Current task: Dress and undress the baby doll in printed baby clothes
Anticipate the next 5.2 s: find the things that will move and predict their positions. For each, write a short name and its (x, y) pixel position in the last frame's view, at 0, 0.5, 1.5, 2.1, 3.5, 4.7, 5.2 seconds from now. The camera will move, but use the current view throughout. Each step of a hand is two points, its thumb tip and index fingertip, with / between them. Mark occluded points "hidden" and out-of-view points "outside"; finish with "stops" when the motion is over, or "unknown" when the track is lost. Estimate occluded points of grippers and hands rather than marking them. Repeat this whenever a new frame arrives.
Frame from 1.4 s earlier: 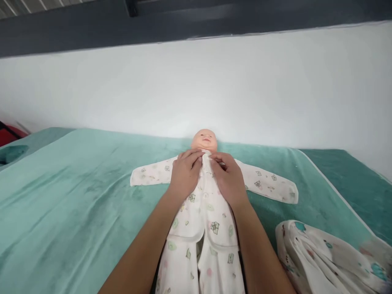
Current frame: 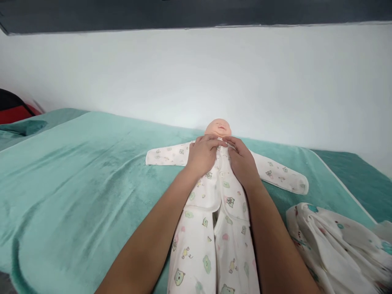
left hand: (215, 144)/(227, 148) (216, 155)/(222, 155) (213, 153)/(225, 152) (214, 156)/(229, 159) (221, 175)/(218, 176) (226, 171)/(227, 164) (225, 167)/(222, 151)
right hand: (230, 150)/(224, 139) (233, 163)/(227, 158) (232, 163)/(221, 157) (230, 161)/(224, 148) (235, 158)/(228, 171) (227, 160)/(227, 172) (244, 159)/(246, 165)

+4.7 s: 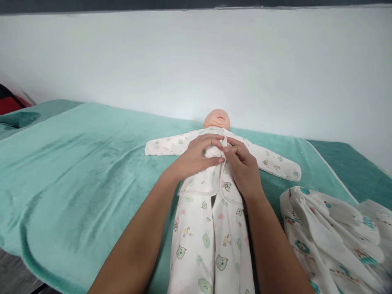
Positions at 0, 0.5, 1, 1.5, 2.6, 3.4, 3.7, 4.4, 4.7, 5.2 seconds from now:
baby top with pale green prints: (217, 167) (217, 167) (218, 167) (217, 159) (255, 167) (254, 180) (255, 179) (255, 179) (179, 166) (181, 166)
left hand: (224, 158)/(225, 152) (223, 154)/(221, 140) (218, 150)/(218, 152) (205, 143)/(206, 142) (166, 146)/(170, 139) (181, 145)/(190, 133) (177, 144)/(180, 136) (178, 134)/(180, 142) stops
right hand: (225, 148)/(225, 159) (241, 147)/(243, 152) (235, 145)/(237, 149) (231, 149)/(237, 153) (274, 151)/(279, 150) (245, 150)/(236, 141) (251, 155)/(244, 145) (245, 151)/(243, 144) (209, 134)/(204, 129) (198, 145)/(196, 138)

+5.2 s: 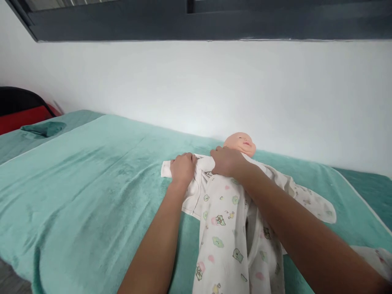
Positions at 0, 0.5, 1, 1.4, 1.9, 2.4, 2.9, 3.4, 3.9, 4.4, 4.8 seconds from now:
baby doll: (233, 173) (239, 174) (246, 175) (234, 175) (236, 167) (237, 167) (237, 167) (230, 165) (217, 160) (211, 161) (217, 167)
baby top with pale green prints: (195, 189) (198, 190) (200, 191) (196, 193) (197, 194) (280, 204) (277, 206) (277, 209) (272, 203) (270, 205) (280, 211)
left hand: (192, 155)/(192, 163) (192, 152)/(192, 159) (181, 148)/(185, 148) (193, 149)/(194, 156) (195, 154)/(193, 160) (192, 153)/(192, 161) (229, 156)/(231, 155) (270, 186)/(271, 180) (255, 168)/(259, 164) (251, 168)/(255, 161) (272, 182)/(270, 178)
right hand: (213, 169)/(212, 161) (212, 164)/(211, 163) (216, 158)/(217, 157) (201, 164)/(201, 160) (257, 166)/(248, 158) (295, 187)/(290, 175) (291, 184)/(291, 179) (290, 184)/(286, 179) (302, 186)/(297, 181) (309, 183)/(317, 179) (293, 179)/(288, 171)

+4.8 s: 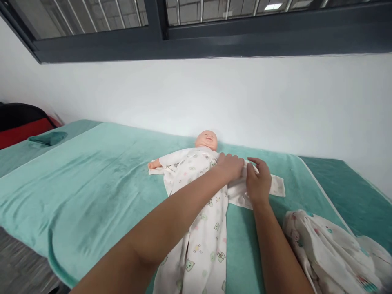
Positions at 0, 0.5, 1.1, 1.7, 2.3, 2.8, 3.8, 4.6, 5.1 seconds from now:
baby pants with pale green prints: (199, 233) (192, 214) (189, 231) (191, 245) (191, 246) (192, 250) (196, 254) outside hidden
left hand: (238, 169)/(239, 166) (193, 157)/(194, 151) (201, 165)/(193, 170) (181, 173)/(172, 184) (172, 199)/(166, 202) (171, 219)/(165, 220) (180, 293)/(178, 251) unknown
right hand: (252, 164)/(250, 159) (216, 166)/(215, 158) (204, 171)/(211, 167) (216, 181)/(226, 195) (211, 206)/(216, 214) (206, 235)/(212, 238) (192, 293)/(204, 267) unknown

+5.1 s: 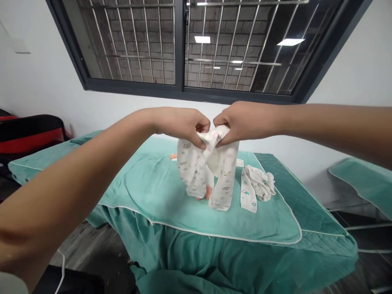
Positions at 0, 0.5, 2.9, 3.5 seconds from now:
baby top with pale green prints: (239, 163) (239, 163) (239, 163) (197, 147)
baby pants with pale green prints: (208, 163) (214, 187) (181, 181) (182, 183)
left hand: (203, 137)/(199, 132) (176, 95)/(180, 105) (156, 145)/(157, 150) (188, 174)/(190, 171)
right hand: (214, 116)/(218, 119) (244, 84)/(255, 96) (186, 137)/(186, 142) (209, 158)/(206, 156)

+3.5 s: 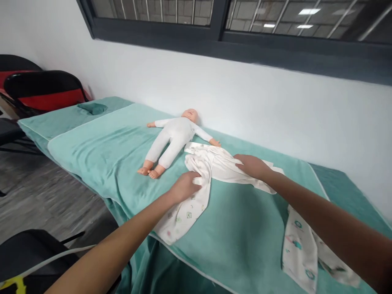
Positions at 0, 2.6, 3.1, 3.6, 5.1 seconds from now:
baby pants with pale green prints: (189, 196) outside hidden hidden hidden
white baby garment with teal prints: (303, 249) (303, 249) (303, 249) (303, 249) (254, 225)
crumpled baby garment with teal prints: (336, 263) (336, 263) (336, 263) (336, 263) (384, 259)
right hand: (237, 163)/(233, 157) (223, 233)/(219, 224) outside (335, 287)/(330, 270) outside

